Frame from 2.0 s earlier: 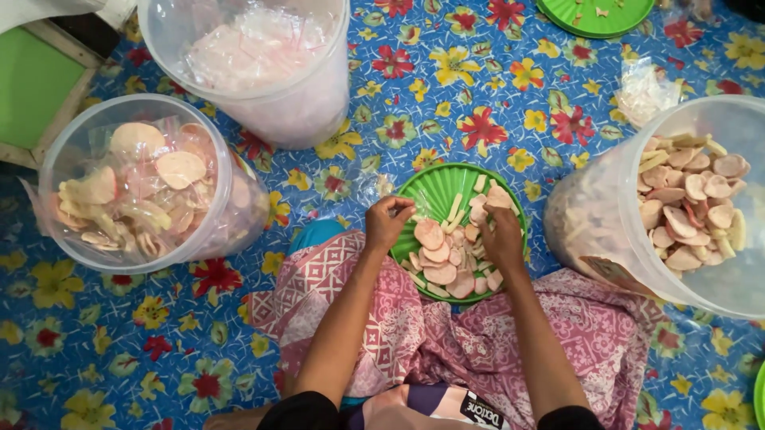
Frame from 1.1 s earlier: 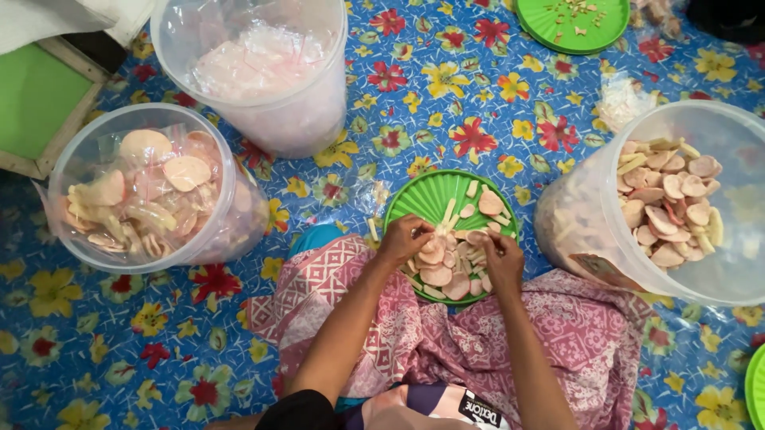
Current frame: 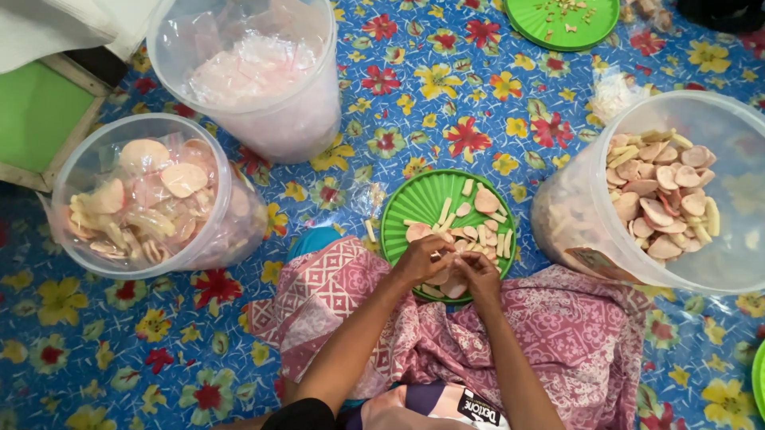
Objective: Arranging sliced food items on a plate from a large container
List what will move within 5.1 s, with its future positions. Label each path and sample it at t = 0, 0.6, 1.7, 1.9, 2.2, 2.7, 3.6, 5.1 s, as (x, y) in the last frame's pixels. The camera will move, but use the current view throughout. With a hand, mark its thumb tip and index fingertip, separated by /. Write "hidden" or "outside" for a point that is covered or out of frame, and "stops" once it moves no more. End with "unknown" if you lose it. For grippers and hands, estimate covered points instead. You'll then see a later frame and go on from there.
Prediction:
small clear plastic bag: (447, 263) (451, 250) (436, 243) (439, 245) (444, 250) (442, 243) (449, 249) (425, 228)
left hand: (450, 264)/(456, 249) (444, 247)/(449, 235) (427, 236)/(431, 223) (432, 242)/(436, 228) (437, 250)/(441, 235) (439, 241)/(442, 226) (445, 252)/(448, 237) (423, 222)/(422, 203)
right hand: (455, 260)/(461, 252) (467, 250)/(473, 244) (469, 256)/(471, 249) (475, 258)/(479, 247) (470, 257)/(475, 249) (473, 252)/(478, 246) (466, 255)/(471, 249) (449, 246)/(453, 231)

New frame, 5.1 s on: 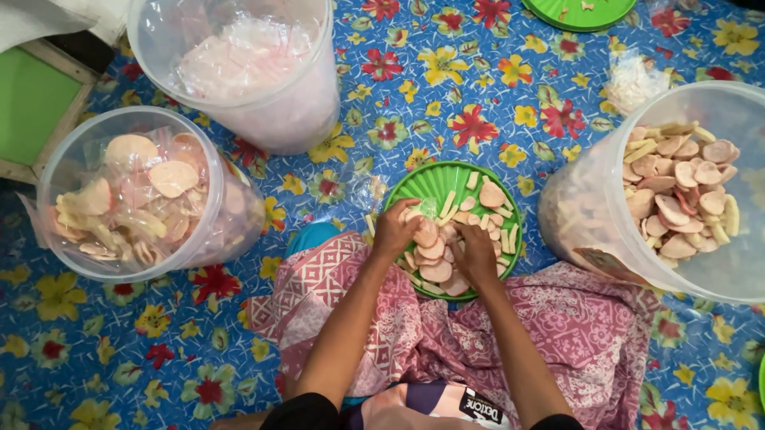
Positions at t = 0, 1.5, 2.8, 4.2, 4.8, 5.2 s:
small clear plastic bag: (424, 227) (441, 244) (445, 253) (441, 268) (436, 270) (399, 216)
left hand: (422, 221)/(422, 201) (439, 252)/(447, 229) (442, 248)/(447, 226) (453, 252)/(452, 246) (444, 254)/(436, 253) (380, 216)/(379, 217)
right hand: (450, 244)/(454, 228) (467, 258)/(481, 244) (468, 255)/(481, 241) (449, 258)/(452, 251) (447, 263)/(450, 265) (472, 254)/(466, 263)

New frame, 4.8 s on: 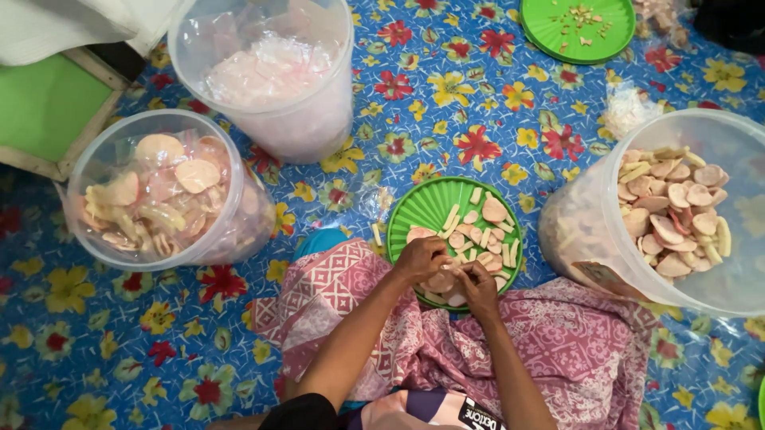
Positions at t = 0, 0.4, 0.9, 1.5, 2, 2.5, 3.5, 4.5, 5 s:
small clear plastic bag: (441, 277) (408, 220) (159, 148) (169, 147) stops
small clear plastic bag: (374, 201) (374, 201) (374, 201) (374, 201) (373, 198) (435, 250) (451, 256) (453, 264) (454, 269)
left hand: (450, 261)/(442, 260) (391, 218)/(390, 219) (176, 160)/(172, 161) (352, 189)/(351, 181) (359, 197)/(356, 197) (427, 250)/(423, 236) (443, 249)/(438, 245) (459, 260)/(455, 255) (457, 264)/(452, 264)
right hand: (452, 269)/(455, 272) (476, 263)/(470, 271) (469, 261)/(465, 268) (471, 260)/(467, 265) (469, 259)/(465, 262) (480, 261)/(468, 254) (474, 263)/(472, 264) (460, 263)/(462, 262) (457, 269)/(460, 266)

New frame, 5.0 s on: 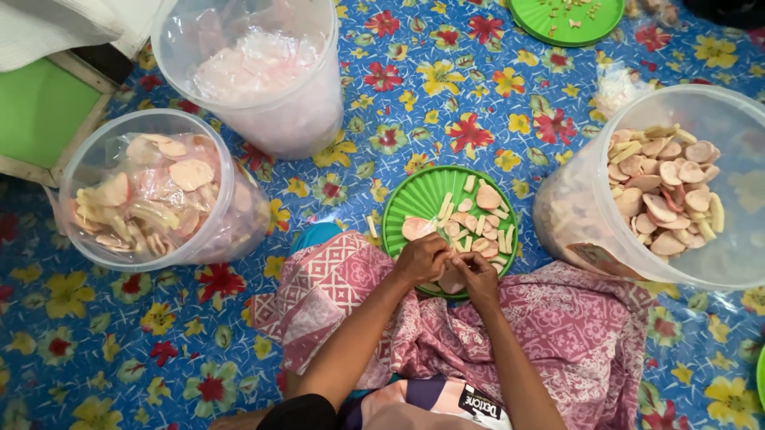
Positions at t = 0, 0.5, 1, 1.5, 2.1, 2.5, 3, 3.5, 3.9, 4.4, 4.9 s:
small clear plastic bag: (449, 259) (454, 258) (444, 253) (448, 248) (433, 233) (417, 221) (416, 214) (438, 230) (443, 245) (447, 249) (448, 250)
round pink food slice: (416, 228) (416, 228) (416, 228) (416, 228) (416, 228) (416, 228) (417, 231) (466, 245) (464, 248) stops
left hand: (452, 255)/(447, 254) (454, 258)/(443, 257) (428, 238)/(432, 226) (441, 257)/(444, 234) (422, 229)/(421, 222) (405, 213)/(402, 208) (410, 215)/(407, 209) (423, 226)/(423, 220) (430, 243)/(432, 237) (433, 249)/(435, 243) (435, 252)/(437, 244)
right hand: (452, 259)/(455, 256) (462, 258)/(460, 259) (456, 262)/(458, 250) (452, 257)/(453, 247) (470, 257)/(470, 247) (449, 261)/(447, 251) (415, 244)/(431, 232) (480, 249)/(487, 243) (476, 250)/(483, 245) stops

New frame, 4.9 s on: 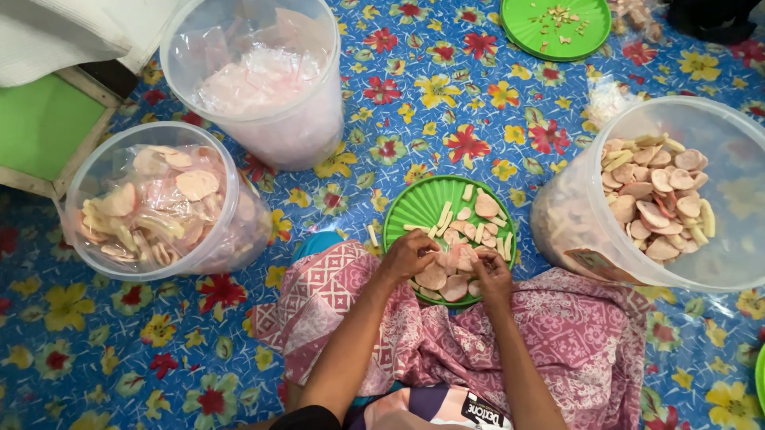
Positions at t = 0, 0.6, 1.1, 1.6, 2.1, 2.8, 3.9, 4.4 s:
small clear plastic bag: (447, 257) (448, 253) (446, 254) (449, 253) (443, 262) (438, 271) (448, 248) (444, 253)
round pink food slice: (461, 257) (452, 252) (448, 253) (450, 252) (446, 259) (438, 272) (449, 248) (444, 252)
left hand: (435, 259)/(437, 251) (449, 253)/(447, 227) (442, 261)/(443, 220) (447, 263)/(445, 224) (433, 254)/(429, 230) (439, 252)/(439, 249) (431, 246)/(434, 234) (435, 251)/(433, 241)
right hand: (473, 256)/(479, 251) (465, 257)/(470, 250) (460, 260)/(465, 253) (452, 272)/(466, 245) (457, 265)/(462, 249) (441, 273)/(443, 261) (482, 255)/(483, 254) (462, 256)/(467, 251)

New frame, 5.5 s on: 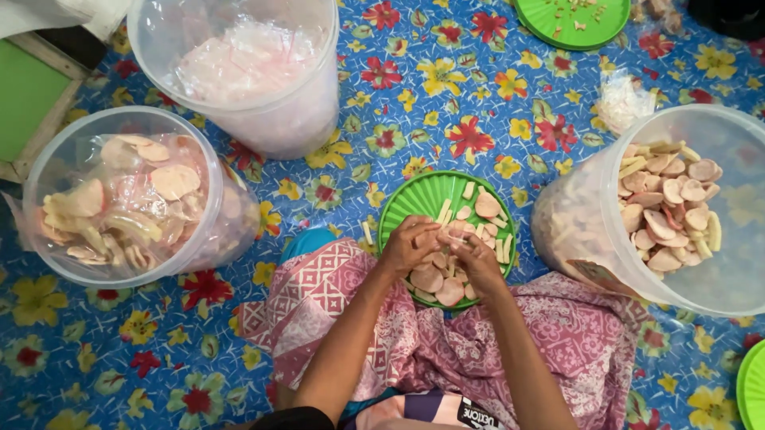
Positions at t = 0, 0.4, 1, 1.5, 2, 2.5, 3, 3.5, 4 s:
small clear plastic bag: (442, 241) (424, 231) (426, 235) (437, 258) (445, 262) (441, 256) (439, 261) (437, 267) (435, 274)
left hand: (440, 248)/(440, 225) (423, 229)/(423, 221) (422, 234)/(426, 226) (436, 258)/(440, 249) (445, 268)/(448, 228) (428, 244)/(429, 216) (445, 250)/(442, 241) (443, 248)/(440, 242) (443, 258)/(441, 254)
right hand: (451, 246)/(453, 231) (460, 239)/(460, 228) (452, 246)/(455, 239) (460, 265)/(466, 260) (467, 265)/(468, 258) (467, 263)/(479, 248) (455, 255)/(460, 236) (454, 256)/(456, 249) (451, 262)/(458, 263)

